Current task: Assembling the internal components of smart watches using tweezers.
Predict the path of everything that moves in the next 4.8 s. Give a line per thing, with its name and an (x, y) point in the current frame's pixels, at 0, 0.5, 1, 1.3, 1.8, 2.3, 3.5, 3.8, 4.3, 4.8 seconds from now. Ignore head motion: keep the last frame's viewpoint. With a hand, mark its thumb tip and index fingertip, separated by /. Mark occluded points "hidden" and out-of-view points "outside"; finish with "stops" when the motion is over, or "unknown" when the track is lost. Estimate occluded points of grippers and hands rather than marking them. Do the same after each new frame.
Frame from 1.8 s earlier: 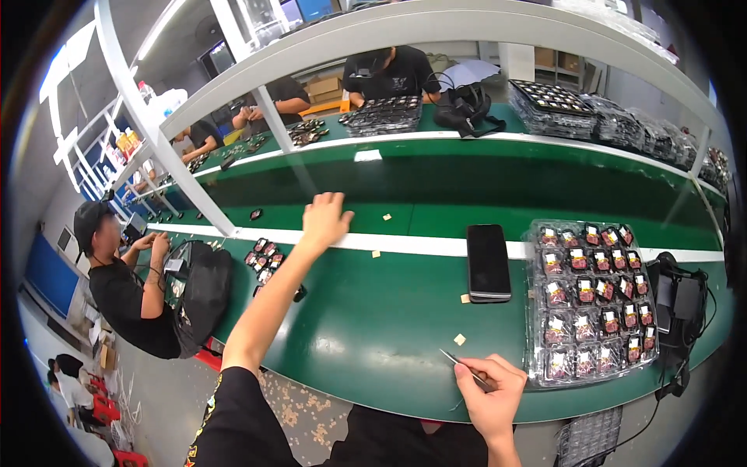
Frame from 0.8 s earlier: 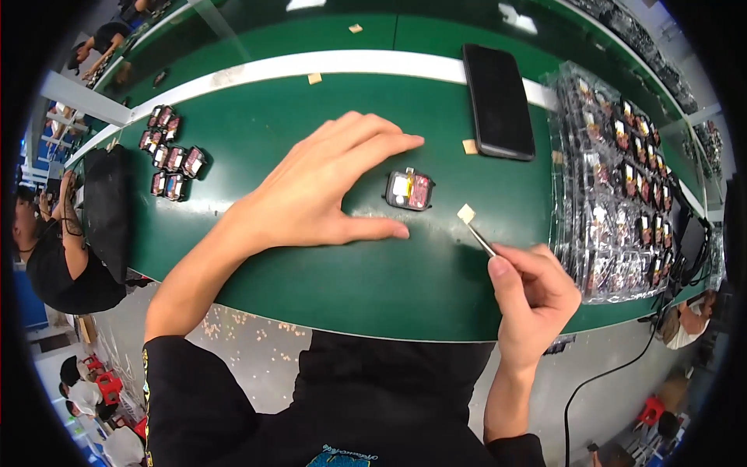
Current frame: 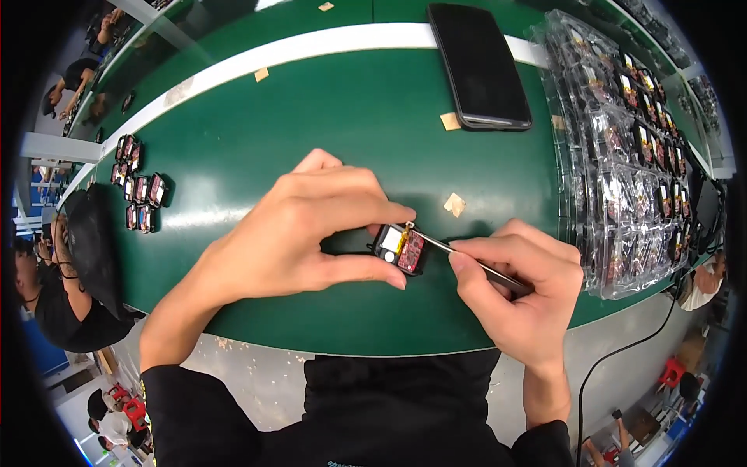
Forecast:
metal tweezers: (469, 262) (471, 257) (456, 251) (468, 260) (466, 263) (462, 267) (449, 245) (470, 252) (479, 247) (486, 242)
open smart watch case with red circuit board: (399, 246) (403, 239) (400, 240) (393, 247) (394, 248) (389, 251) (668, 250) stops
open smart watch case with red circuit board: (128, 100) (128, 100) (128, 100) (128, 100) (128, 100) (128, 100) (128, 100) (128, 100) (201, 59) (353, 187)
left hand: (383, 290)/(405, 218) (392, 285)/(403, 210) (382, 286)/(398, 212) (369, 295)/(393, 217) (373, 294)/(396, 222) (372, 294)/(393, 224) (631, 237)/(663, 204) (323, 20)/outside (222, 67)/(213, 57) (364, 229)/(380, 136)
right hand: (461, 258)/(463, 248) (467, 257)/(467, 237) (461, 255)/(459, 236) (462, 261)/(459, 243) (460, 264)/(454, 246) (461, 264)/(454, 249) (447, 247)/(447, 234) (458, 253)/(460, 239) (469, 245)/(472, 232) (477, 241)/(483, 224)

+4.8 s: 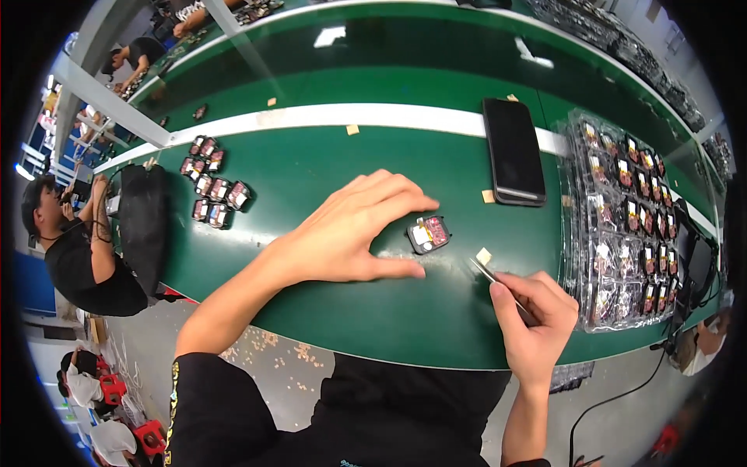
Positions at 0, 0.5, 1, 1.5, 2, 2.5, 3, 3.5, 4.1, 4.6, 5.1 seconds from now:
metal tweezers: (502, 288) (503, 292) (486, 300) (484, 298) (484, 300) (484, 304) (484, 305) (485, 306) (502, 290) (490, 294) (486, 297)
open smart watch case with red circuit board: (428, 233) (434, 247) (443, 282) (444, 279) (438, 283) (437, 287) (435, 288) (435, 288) (436, 282) (442, 245) (635, 136)
left hand: (414, 268)/(439, 202) (412, 267)/(439, 230) (418, 310)/(447, 262) (423, 307)/(441, 259) (412, 313)/(434, 264) (413, 316)/(433, 266) (416, 316)/(431, 271) (418, 317)/(430, 272) (411, 307)/(439, 262) (425, 269)/(435, 219) (598, 141)/(601, 115)
right hand: (495, 287)/(501, 274) (495, 291)/(503, 277) (480, 298)/(482, 289) (482, 301)/(483, 283) (481, 301)/(480, 285) (480, 306)/(477, 292) (479, 307)/(478, 291) (481, 307)/(477, 293) (495, 288)/(500, 276) (482, 290)/(487, 281) (475, 293)/(481, 283)

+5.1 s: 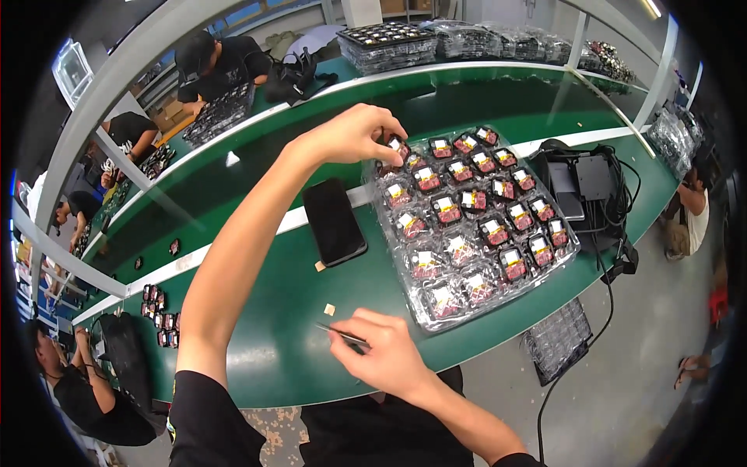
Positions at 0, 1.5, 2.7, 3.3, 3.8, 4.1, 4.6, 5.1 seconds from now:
open smart watch case with red circuit board: (397, 148) (416, 156) stops
open smart watch case with red circuit board: (174, 246) (291, 318) (307, 335) stops
left hand: (403, 165)/(405, 139) (303, 336)/(300, 292) (312, 365)/(306, 321) (303, 366)/(304, 325) (306, 369)/(309, 327) (307, 368)/(306, 332) (307, 367)/(307, 330) (308, 362)/(308, 324)
right hand: (332, 335)/(334, 326) (349, 330)/(347, 319) (352, 339)/(340, 327) (349, 340)/(337, 330) (349, 342)/(339, 333) (349, 342)/(339, 333) (350, 341)/(339, 332) (343, 347)/(335, 341)

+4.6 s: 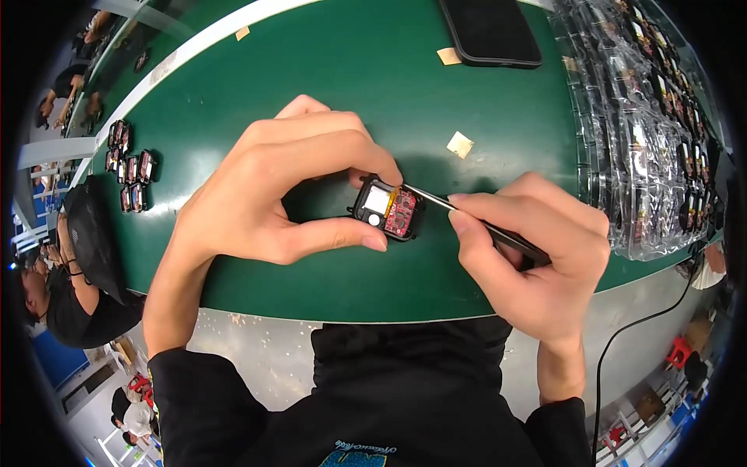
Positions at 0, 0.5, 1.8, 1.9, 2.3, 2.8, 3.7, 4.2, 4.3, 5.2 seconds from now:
metal tweezers: (476, 219) (443, 214) (467, 224) (480, 217) (470, 210) (503, 207) (478, 219) stops
open smart watch case with red circuit board: (388, 209) (388, 203) (676, 155) stops
open smart watch case with red circuit board: (141, 60) (141, 60) (141, 60) (141, 60) (173, 38) (313, 91) (400, 202) (399, 197) (400, 196) (390, 204)
left hand: (369, 252)/(385, 179) (370, 240)/(391, 167) (634, 102)/(652, 68) outside (192, 35)/(167, 37) (310, 121)/(326, 55) (374, 245)/(397, 163) (382, 249)/(397, 160) (386, 245)/(396, 159) (365, 261)/(380, 168)
right hand: (470, 219)/(462, 201) (453, 227)/(453, 218) (455, 218)/(459, 208) (471, 215)/(473, 202) (459, 210)/(464, 191) (487, 199)/(494, 178) (476, 224)/(479, 201) (473, 215)/(468, 191) (475, 215)/(470, 189) (470, 221)/(465, 200)

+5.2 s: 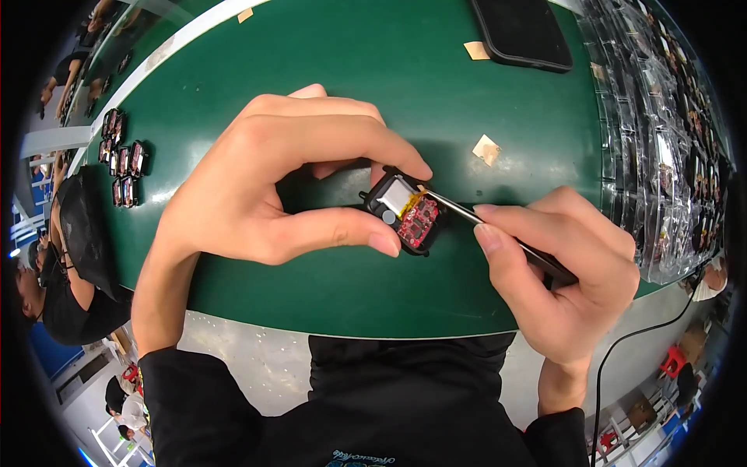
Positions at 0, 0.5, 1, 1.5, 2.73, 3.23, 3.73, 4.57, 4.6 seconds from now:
metal tweezers: (500, 233) (495, 234) (494, 235) (493, 239) (499, 207) (484, 206) (471, 204) (510, 219) (513, 218)
open smart watch case with red circuit board: (404, 210) (402, 214) (403, 217) (402, 220) (375, 212) (700, 265) (700, 258) (693, 246) (693, 246)
left hand: (377, 274)/(397, 170) (377, 274)/(398, 175) (379, 272)/(401, 178) (384, 277)/(398, 188) (364, 215)/(374, 170) (630, 236)/(680, 173) (659, 236)/(690, 220) (197, 9)/(187, 3) (196, 8)/outside
right hand: (492, 234)/(490, 211) (489, 235)/(487, 215) (487, 235)/(483, 217) (483, 237)/(477, 217) (492, 211)/(501, 189) (493, 212)/(490, 196) (472, 216)/(469, 197) (500, 212)/(504, 194) (501, 212)/(504, 194)

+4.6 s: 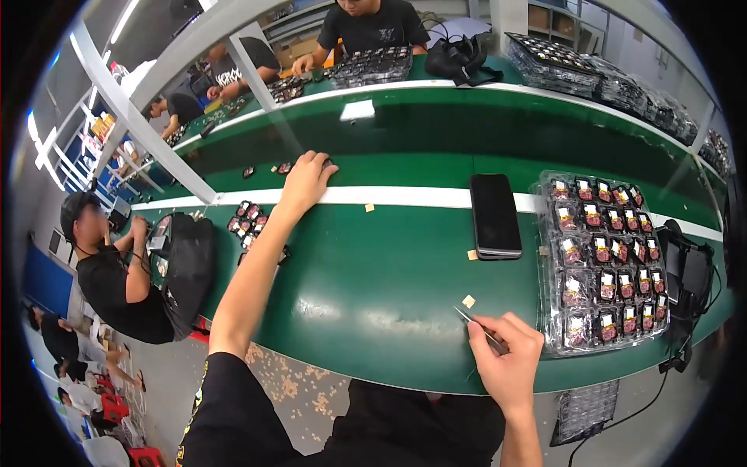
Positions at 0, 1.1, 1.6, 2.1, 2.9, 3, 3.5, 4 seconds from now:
open smart watch case with red circuit board: (326, 163) (424, 285) (434, 320) (437, 319) (432, 324) stops
left hand: (332, 168)/(326, 156) (415, 309)/(432, 275) (420, 348)/(440, 306) (419, 349)/(436, 302) (411, 348)/(433, 305) (412, 348)/(434, 305) (415, 350)/(434, 310) (416, 351)/(432, 312)
right hand: (475, 326)/(477, 318) (483, 325)/(489, 313) (472, 337)/(473, 326) (474, 335)/(474, 322) (473, 337)/(471, 324) stops

